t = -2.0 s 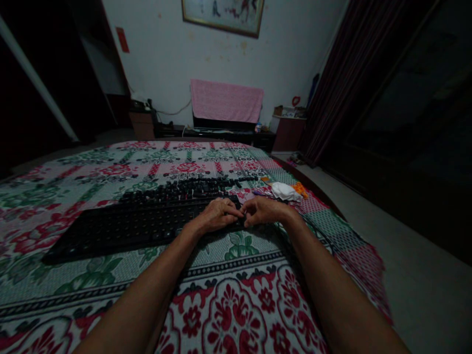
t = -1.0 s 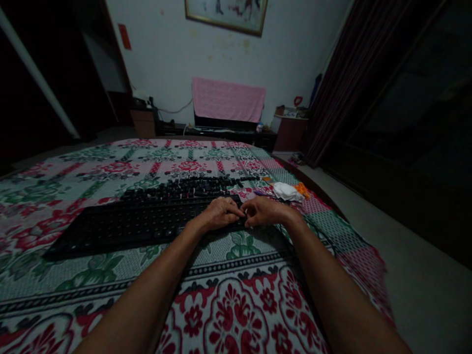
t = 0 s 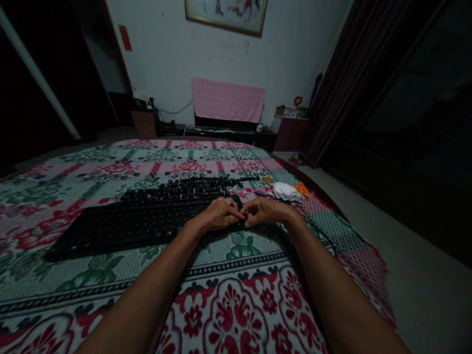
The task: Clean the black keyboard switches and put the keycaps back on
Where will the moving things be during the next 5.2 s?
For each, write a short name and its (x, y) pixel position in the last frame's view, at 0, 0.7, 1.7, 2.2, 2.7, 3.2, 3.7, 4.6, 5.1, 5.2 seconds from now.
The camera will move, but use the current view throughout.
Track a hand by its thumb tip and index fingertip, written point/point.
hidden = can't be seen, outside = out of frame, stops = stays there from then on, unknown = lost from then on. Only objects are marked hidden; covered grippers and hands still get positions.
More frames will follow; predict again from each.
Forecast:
black keycap: hidden hidden hidden (230, 190) (238, 211) (237, 213) stops
left hand: (237, 220)/(245, 219) (221, 201)/(226, 201) (211, 200)/(214, 197) (211, 200)/(213, 197) (210, 200)/(213, 197) (211, 200)/(214, 197) (225, 201)/(224, 202) (236, 213)/(232, 215) stops
right hand: (248, 227)/(242, 219) (247, 221)/(240, 218) (229, 194)/(228, 191) (231, 191)/(232, 194) (241, 215)/(240, 216) stops

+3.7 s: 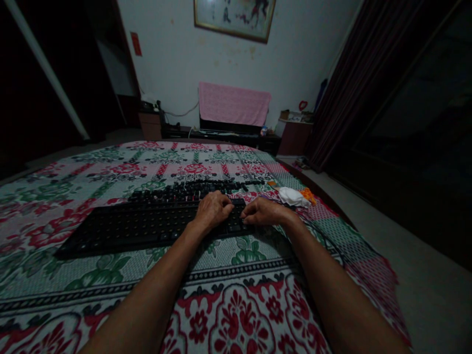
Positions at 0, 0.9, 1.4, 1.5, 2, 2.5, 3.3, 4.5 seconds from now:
left hand: (230, 205)/(229, 205) (241, 217)/(237, 219) (241, 218)/(237, 220) (240, 218)/(237, 220) (219, 200)/(218, 200) (211, 203)/(211, 200) (207, 207)/(212, 202) (207, 207)/(212, 202)
right hand: (247, 223)/(243, 222) (244, 221)/(242, 222) (244, 221)/(242, 222) (244, 221)/(242, 222) (247, 220)/(243, 221) (246, 221)/(243, 222) (238, 199)/(235, 199) (229, 198)/(229, 199)

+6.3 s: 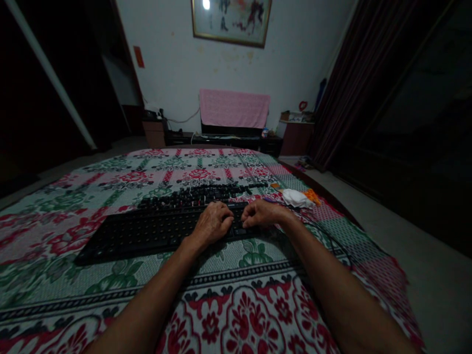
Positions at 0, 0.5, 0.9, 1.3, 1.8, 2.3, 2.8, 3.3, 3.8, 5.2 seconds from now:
left hand: (231, 218)/(232, 218) (238, 221)/(238, 224) (239, 222)/(238, 223) (239, 223)/(238, 224) (239, 223)/(238, 224) (235, 220)/(236, 222) (211, 209)/(212, 207) (212, 209)/(212, 207) (212, 209)/(212, 207) (221, 208)/(223, 211)
right hand: (245, 227)/(244, 224) (245, 228)/(243, 224) (246, 227)/(242, 225) (246, 226)/(242, 225) (246, 227)/(242, 225) (245, 225)/(242, 226) (236, 202)/(232, 200) (229, 201)/(226, 198) (228, 203)/(227, 201) (227, 212)/(224, 206)

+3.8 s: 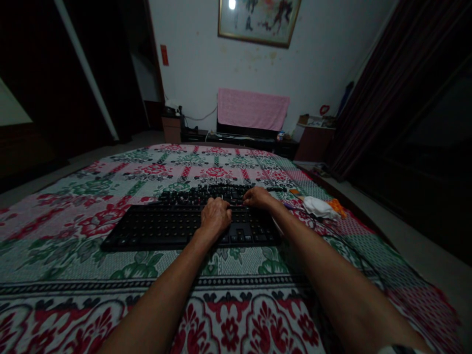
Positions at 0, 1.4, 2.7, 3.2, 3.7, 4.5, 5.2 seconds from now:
black keycap: (244, 202) (243, 209) (249, 213) (254, 227) stops
left hand: (231, 210)/(230, 207) (240, 210)/(241, 213) (243, 216)/(246, 217) (242, 217)/(244, 220) (243, 218)/(244, 219) (247, 224)/(246, 225) (246, 223)/(246, 225)
right hand: (245, 204)/(244, 202) (246, 214)/(244, 208) (257, 220)/(251, 218) (261, 233)/(255, 230) stops

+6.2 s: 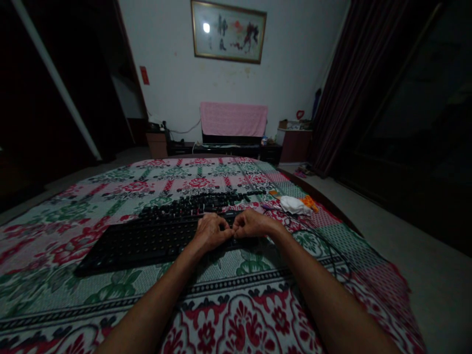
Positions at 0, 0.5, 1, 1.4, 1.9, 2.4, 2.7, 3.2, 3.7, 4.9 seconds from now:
left hand: (232, 231)/(228, 232) (232, 231)/(228, 231) (231, 231)/(228, 232) (232, 231)/(229, 232) (231, 231)/(230, 232) (231, 233)/(230, 232) (228, 230)/(229, 230) (210, 214)/(212, 213) (201, 217)/(202, 215) (206, 221)/(209, 216)
right hand: (238, 236)/(236, 235) (237, 237)/(236, 234) (236, 237)/(235, 235) (237, 238)/(235, 234) (237, 238)/(235, 234) (236, 235)/(236, 235) (237, 232)/(235, 234) (240, 212)/(237, 212) (246, 218)/(243, 215) (252, 220)/(248, 211)

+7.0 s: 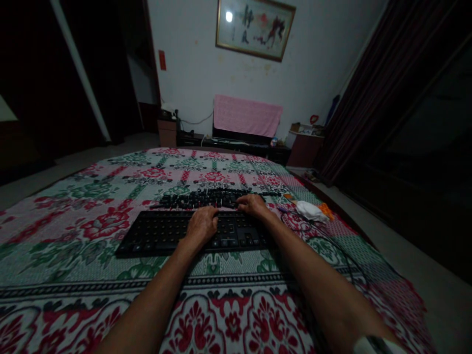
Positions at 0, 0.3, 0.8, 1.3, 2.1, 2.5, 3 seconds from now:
black keycap: hidden hidden (237, 206) (245, 211) (249, 233) stops
left hand: (216, 218)/(219, 212) (216, 218)/(219, 211) (216, 219)/(219, 211) (216, 219)/(219, 212) (215, 219)/(219, 212) (241, 231)/(245, 229) (244, 235)/(248, 231)
right hand: (240, 207)/(236, 202) (239, 208)/(235, 203) (238, 208)/(237, 205) (249, 215)/(247, 212) (254, 238)/(249, 234) stops

